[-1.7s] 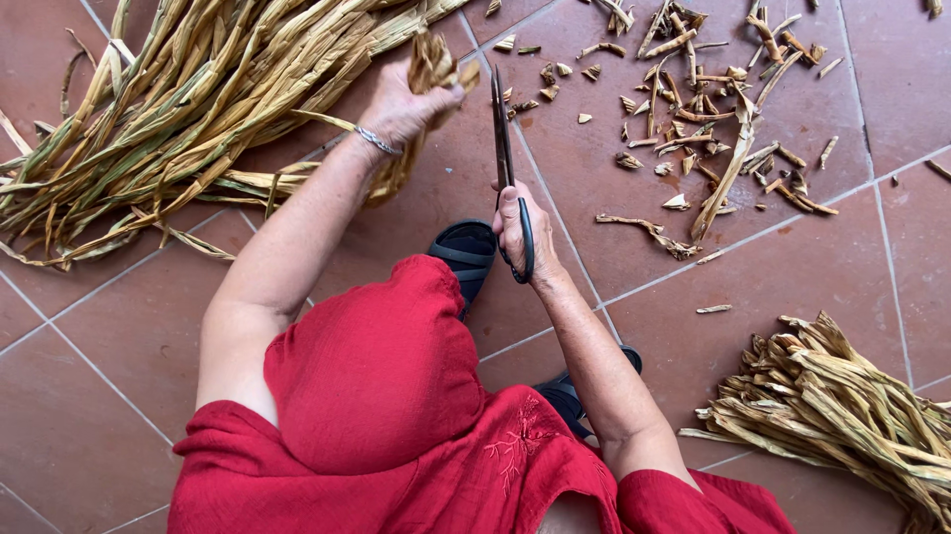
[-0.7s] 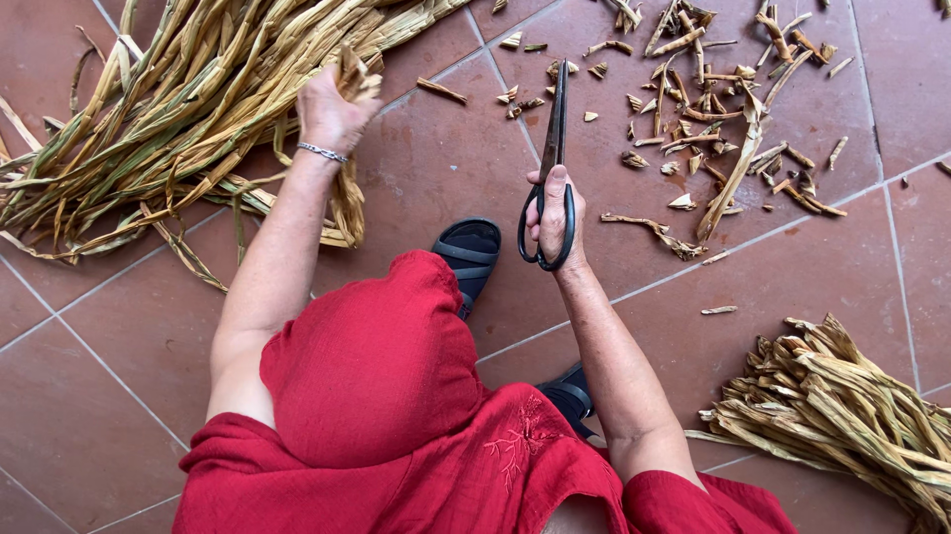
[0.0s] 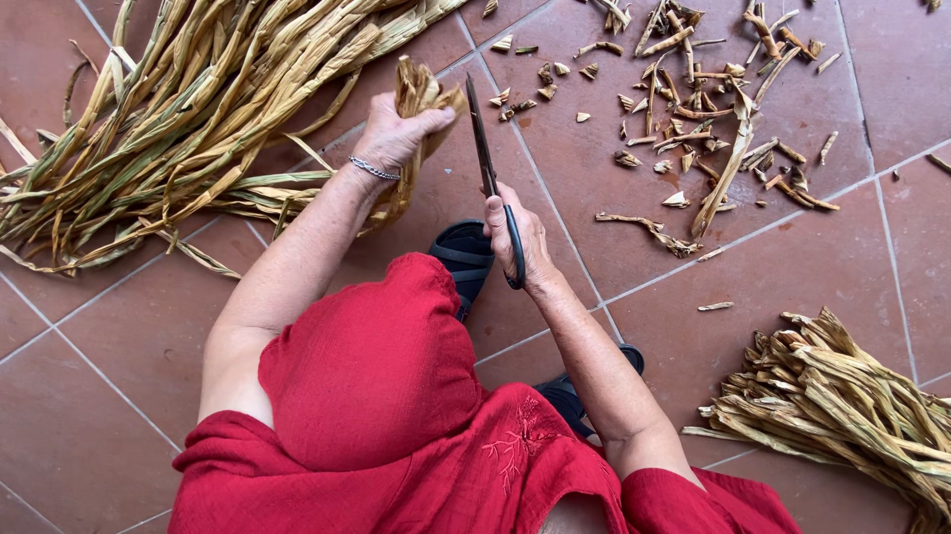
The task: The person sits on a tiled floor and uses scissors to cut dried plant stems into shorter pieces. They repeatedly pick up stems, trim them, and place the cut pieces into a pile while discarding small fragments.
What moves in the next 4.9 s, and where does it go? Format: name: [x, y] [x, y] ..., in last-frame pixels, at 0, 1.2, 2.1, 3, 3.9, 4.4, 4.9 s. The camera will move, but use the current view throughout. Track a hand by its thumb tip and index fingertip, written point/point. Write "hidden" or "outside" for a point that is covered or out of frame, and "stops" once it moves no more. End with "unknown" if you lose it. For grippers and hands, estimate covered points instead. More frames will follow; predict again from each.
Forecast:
black-handled scissors: [492, 185] [519, 175] [498, 181] [548, 152] [547, 171] stops
small bundle of dried stems: [389, 196] [344, 169] [397, 193] [368, 165] [464, 175] [659, 64] outside
left hand: [449, 114]/[444, 105] [354, 46]/[346, 31] [461, 111]/[465, 98] [498, 130]/[492, 96] [465, 109]/outside [278, 140]/[213, 59] [340, 86]/outside
right hand: [491, 197]/[489, 183] [519, 182]/[503, 189] [496, 195]/[492, 183] [536, 179]/[567, 148] [490, 149]/[489, 139] outside/[785, 5] outside

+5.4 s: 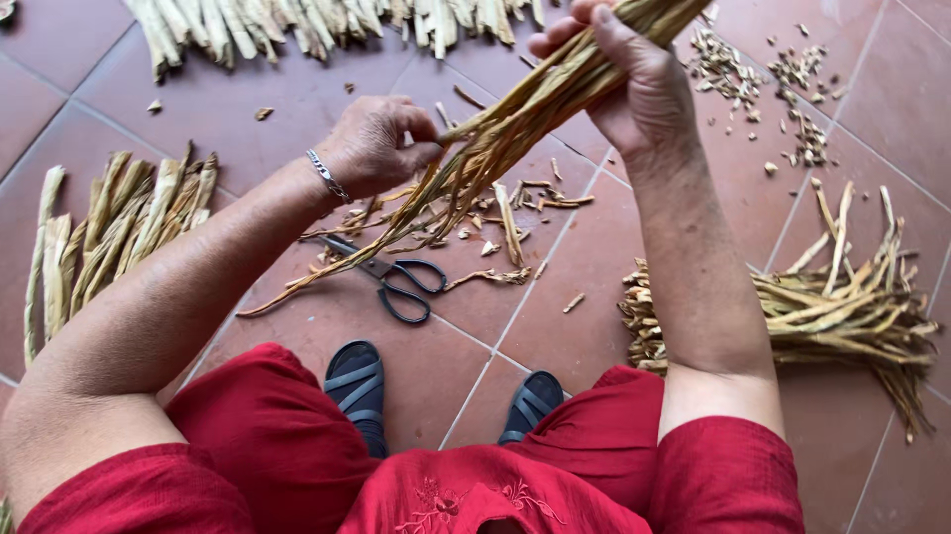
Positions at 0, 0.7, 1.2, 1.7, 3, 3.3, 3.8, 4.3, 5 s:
black-handled scissors: [379, 271] [379, 271] [379, 271] [379, 271] [379, 271] [379, 271] [379, 271] [382, 266] [406, 265]
small bundle of dried stems: [528, 111] [552, 142] [497, 150] [394, 169] [544, 160] [473, 153] [318, 220] [277, 280] [272, 298]
left hand: [439, 147]/[437, 141] [525, 202]/[486, 84] [449, 206]/[448, 202] [413, 185]/[416, 177] [488, 213]/[474, 219] [424, 100]/[458, 105] [313, 98]/[309, 107] [317, 161]/[316, 163] [304, 155]/[308, 171]
right hand: [602, 13]/[586, 5] [629, 46]/[604, 36] [647, 113]/[635, 94] [771, 335]/[774, 321] [569, 168]/[561, 150] [515, 205]/[515, 178] [349, 352]/[348, 320] [382, 300]/[387, 274] [400, 286]/[409, 250]

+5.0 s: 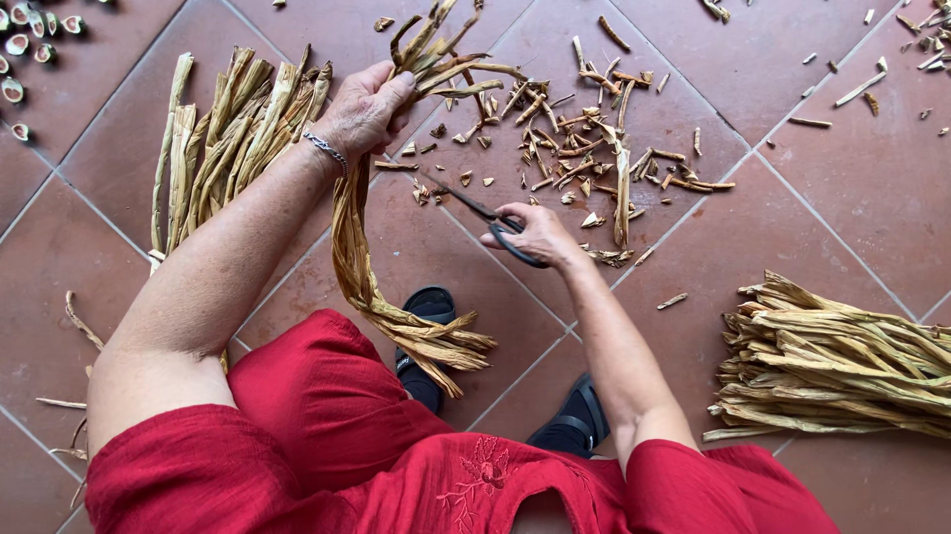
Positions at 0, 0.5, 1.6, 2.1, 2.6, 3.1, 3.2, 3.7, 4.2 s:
black-handled scissors: [492, 221] [495, 151] [515, 143] [510, 149] [554, 136] [568, 138] [553, 138] [515, 164] [505, 162]
left hand: [410, 76]/[410, 96] [428, 93]/[432, 91] [434, 109]/[445, 75] [433, 108]/[445, 84] [430, 114]/[445, 94] [431, 112]/[444, 109] [423, 101]/[435, 102] [417, 100]/[432, 94] [421, 95]/[421, 115]
right hand: [479, 240]/[497, 201] [478, 199]/[509, 140] [497, 179]/[534, 121] [492, 181]/[520, 133] [574, 153]/[539, 138] [586, 151]/[544, 147] [571, 156]/[531, 149] [534, 174]/[505, 174] [510, 186]/[491, 183]

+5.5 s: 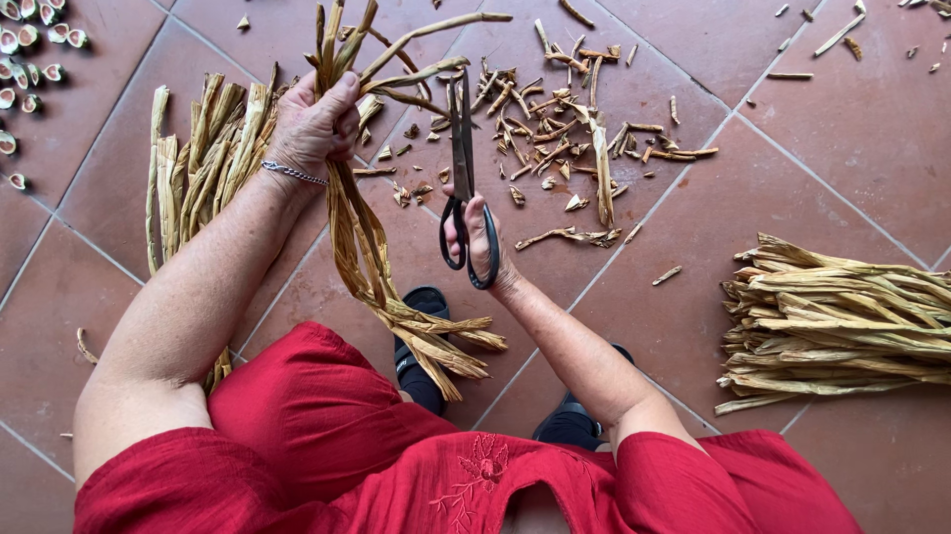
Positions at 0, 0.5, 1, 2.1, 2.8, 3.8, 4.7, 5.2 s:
black-handled scissors: [464, 181] [493, 171] [522, 146] [472, 187] [486, 162] [472, 205] stops
small bundle of dried stems: [354, 230] [355, 229] [354, 235] [354, 233] [366, 248] [403, 198] [708, 277] [839, 311]
left hand: [352, 75]/[354, 89] [354, 78]/[353, 93] [369, 95]/[369, 103] [343, 77]/[340, 97] [382, 113]/[386, 127] [390, 31]/[385, 45] [679, 230]/[715, 167] [453, 231]/[421, 235]
right hand: [479, 200]/[446, 191] [500, 186]/[466, 184] [541, 154]/[494, 159] [489, 188]/[450, 207] [523, 158]/[456, 174] [397, 244]/[398, 180] unknown

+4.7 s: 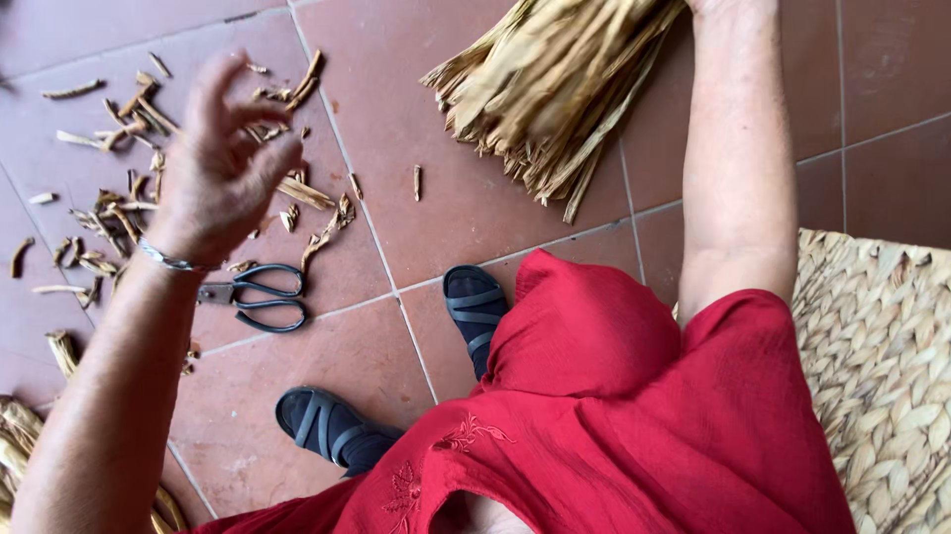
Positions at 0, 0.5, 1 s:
small bundle of dried stems: [435, 111] [560, 8] [560, 8]
left hand: [285, 153]/[235, 75] [254, 301]/[241, 329] [248, 255]/[251, 274]

